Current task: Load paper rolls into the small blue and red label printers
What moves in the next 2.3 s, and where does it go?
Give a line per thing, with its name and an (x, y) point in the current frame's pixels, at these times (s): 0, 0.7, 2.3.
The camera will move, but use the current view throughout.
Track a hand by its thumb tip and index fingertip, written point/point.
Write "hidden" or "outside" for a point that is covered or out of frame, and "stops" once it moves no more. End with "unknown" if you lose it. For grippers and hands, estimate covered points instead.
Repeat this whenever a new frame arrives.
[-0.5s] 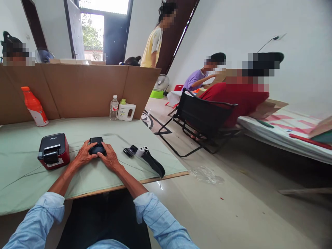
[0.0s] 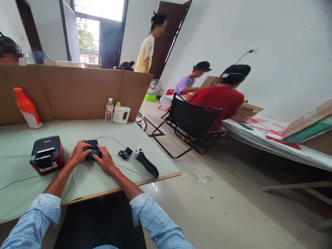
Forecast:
left hand: (91, 150)/(91, 147) (90, 141)/(89, 144) (86, 148)/(88, 147)
right hand: (94, 156)/(95, 145) (93, 146)/(92, 141) (93, 156)/(97, 143)

